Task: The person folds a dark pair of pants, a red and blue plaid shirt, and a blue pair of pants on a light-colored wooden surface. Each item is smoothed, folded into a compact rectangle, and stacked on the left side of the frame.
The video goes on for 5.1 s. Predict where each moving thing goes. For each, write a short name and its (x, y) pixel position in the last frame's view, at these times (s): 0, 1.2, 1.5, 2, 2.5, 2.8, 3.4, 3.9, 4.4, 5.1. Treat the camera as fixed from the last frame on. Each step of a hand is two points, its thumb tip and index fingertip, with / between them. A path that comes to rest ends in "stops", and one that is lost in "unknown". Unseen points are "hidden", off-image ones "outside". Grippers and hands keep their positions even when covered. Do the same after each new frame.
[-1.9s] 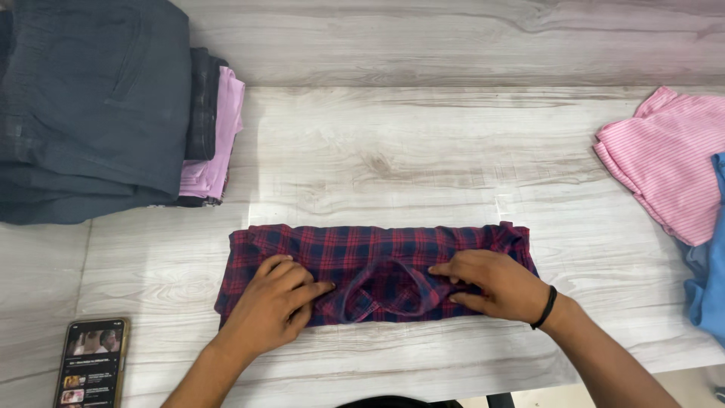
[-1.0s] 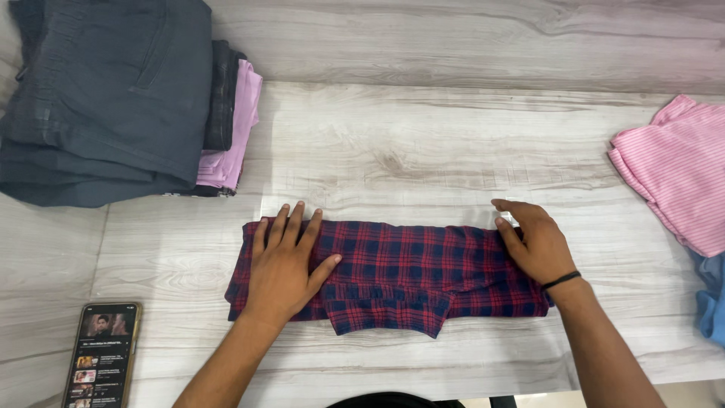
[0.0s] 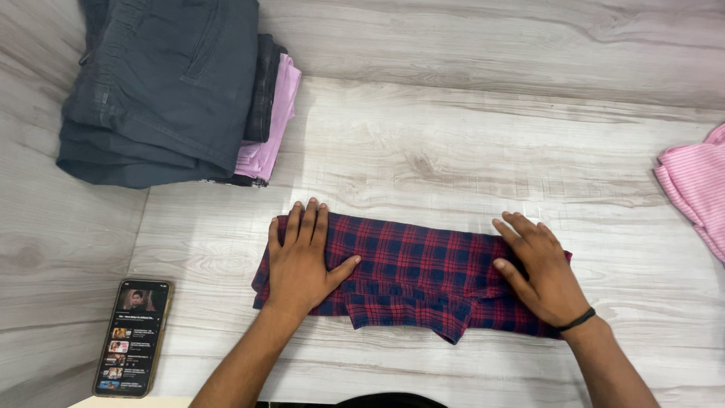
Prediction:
red and navy plaid shirt: (412, 275) (432, 257) (423, 243) (415, 241) (413, 240) (415, 240) (413, 238) (420, 254) (422, 269) (425, 234)
left hand: (360, 258)/(320, 207) (420, 175)/(431, 124) (435, 161)/(453, 104) (432, 208)/(438, 166) (417, 224)/(424, 178) (391, 234)/(411, 209) (362, 324)/(390, 278) (372, 346)/(413, 298) (390, 342)/(409, 318) (388, 276)/(366, 237)
right hand: (499, 259)/(500, 222) (505, 365)/(506, 328) (448, 384)/(452, 337) (437, 342)/(430, 312) (413, 361)/(404, 312) (448, 364)/(428, 339) (445, 362)/(429, 351) (458, 359)/(451, 352) (488, 345)/(472, 331) (455, 280)/(478, 240)

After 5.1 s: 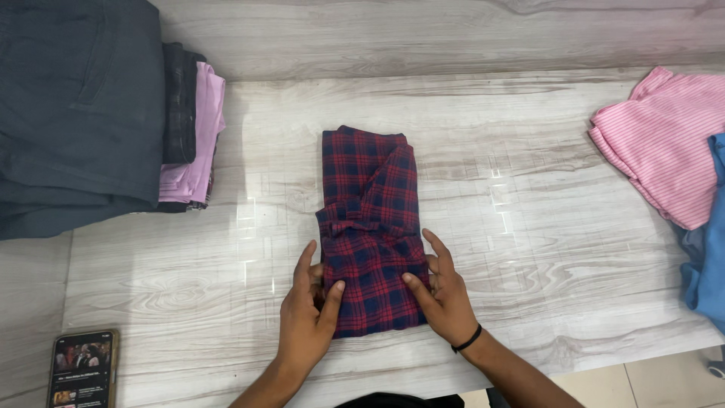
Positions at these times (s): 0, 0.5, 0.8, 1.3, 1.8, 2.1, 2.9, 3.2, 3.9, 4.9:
red and navy plaid shirt: (372, 235) (369, 234) (369, 233) (368, 228) (370, 231) (371, 237) (370, 253) (373, 254) (375, 281) (384, 324)
left hand: (340, 285)/(313, 248) (385, 318)/(374, 266) (383, 315)/(370, 261) (395, 315)/(377, 250) (395, 309)/(371, 242) (395, 317)/(369, 249) (346, 199)/(309, 161) (347, 191)/(330, 163) (350, 240)/(342, 190) (373, 382)/(382, 355)
right hand: (407, 277)/(426, 231) (400, 289)/(406, 245) (380, 300)/(378, 249) (378, 299)/(380, 247) (379, 300)/(381, 245) (378, 308)/(380, 252) (402, 189)/(415, 164) (396, 185)/(395, 166) (420, 253)/(415, 244) (447, 351)/(414, 343)

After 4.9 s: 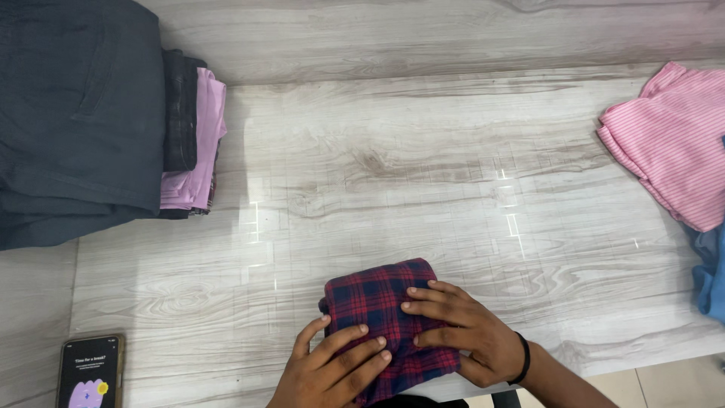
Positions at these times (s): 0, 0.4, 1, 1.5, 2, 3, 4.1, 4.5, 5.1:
red and navy plaid shirt: (387, 324) (384, 329) (374, 323) (373, 315) (370, 256) (366, 256) (362, 252) (356, 250) (363, 281)
left hand: (377, 383)/(386, 356) (372, 388)/(366, 354) (377, 342)/(349, 283) (383, 357)/(346, 271) (362, 266)/(336, 210) (377, 277)/(346, 209) (387, 305)/(348, 219) (385, 286)/(325, 230) (319, 301)/(293, 276)
right hand: (451, 352)/(418, 343) (432, 392)/(416, 358) (377, 354)/(366, 300) (376, 356)/(371, 278) (393, 277)/(394, 273) (368, 260)/(361, 215) (354, 291)/(357, 216) (385, 294)/(388, 242) (395, 283)/(385, 246)

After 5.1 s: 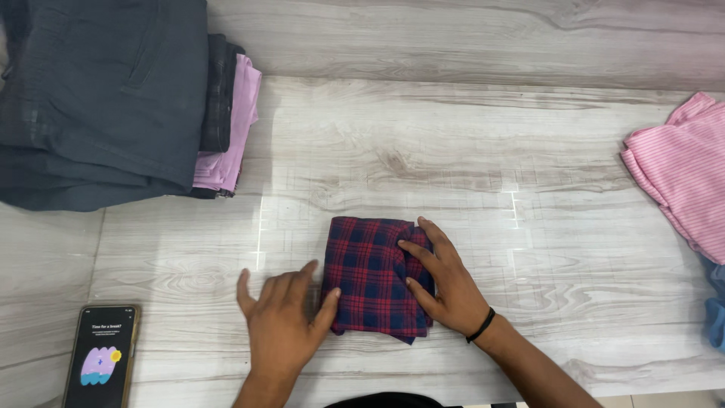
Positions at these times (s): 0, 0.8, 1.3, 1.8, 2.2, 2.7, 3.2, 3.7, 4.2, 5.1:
red and navy plaid shirt: (377, 278) (376, 277) (376, 277) (376, 277) (372, 261) (369, 228) (364, 229) (357, 237) (368, 239) (367, 236)
left hand: (333, 292)/(310, 266) (234, 286)/(185, 277) (228, 285)/(183, 276) (270, 281)/(239, 262) (367, 266)/(346, 225) (364, 235)/(343, 199) (385, 262)/(361, 205) (410, 300)/(356, 235) (376, 268)/(362, 221) (371, 255)/(345, 208)
right hand: (408, 282)/(402, 245) (407, 281)/(400, 244) (408, 281)/(401, 244) (408, 281)/(400, 244) (398, 254)/(387, 221) (407, 208)/(406, 171) (381, 246)/(384, 186) (381, 240)/(371, 178) (378, 263)/(374, 219) (375, 264)/(378, 208)

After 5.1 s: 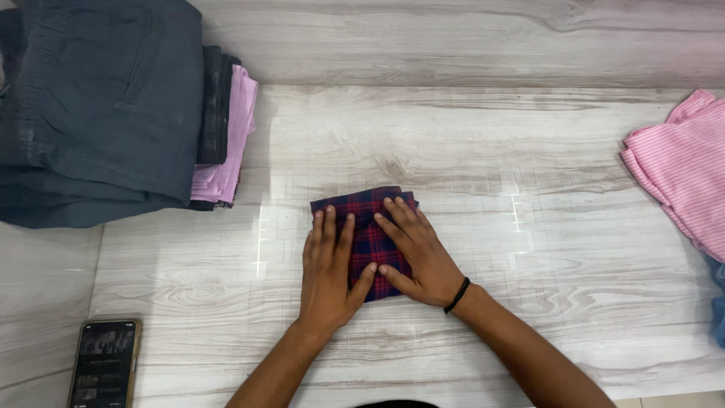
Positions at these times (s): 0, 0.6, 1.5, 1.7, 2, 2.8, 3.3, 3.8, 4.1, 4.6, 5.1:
red and navy plaid shirt: (367, 243) (381, 242) (370, 253) (374, 276) (358, 273) (23, 18) (36, 25) (66, 34) (69, 35) (57, 36) (89, 29)
left hand: (372, 262)/(345, 215) (342, 269)/(320, 253) (352, 253)/(318, 220) (355, 272)/(323, 228) (330, 274)/(305, 218) outside (67, 46)/outside (80, 55)/outside (86, 57)/outside (91, 61)/outside (136, 69)/(102, 21)
right hand: (377, 271)/(377, 215) (433, 253)/(451, 201) (390, 234)/(404, 204) (396, 252)/(417, 239) (389, 249)/(399, 236) outside (16, 5)/outside (49, 39)/outside (58, 41)/outside (65, 46)/outside (319, 222)/(310, 186)

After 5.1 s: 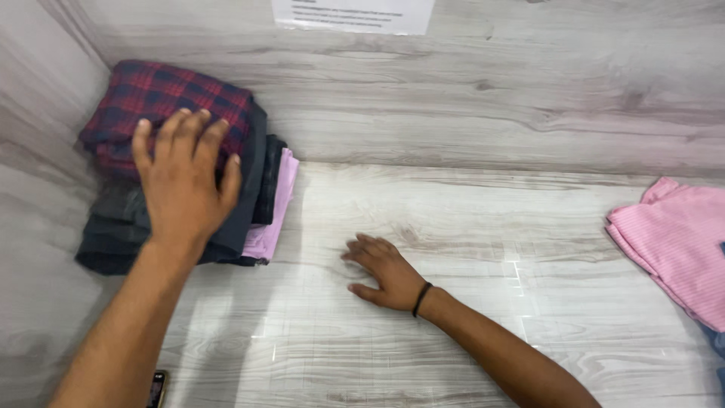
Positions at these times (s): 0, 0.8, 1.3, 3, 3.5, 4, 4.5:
bright blue pants: (724, 394) (724, 394) outside (683, 250) (472, 310) (460, 333) (454, 342)
left hand: (235, 161)/(222, 131) (476, 347)/(479, 344) (479, 354)/(478, 347) (397, 314)/(383, 279) (343, 355)/(341, 341) (325, 376)/(318, 355) (300, 364)/(293, 351)
right hand: (349, 287)/(342, 254) (553, 317)/(551, 305) outside (662, 111)/(660, 124) (413, 372)/(401, 305) (468, 328)/(464, 324) (477, 214)/(473, 212)

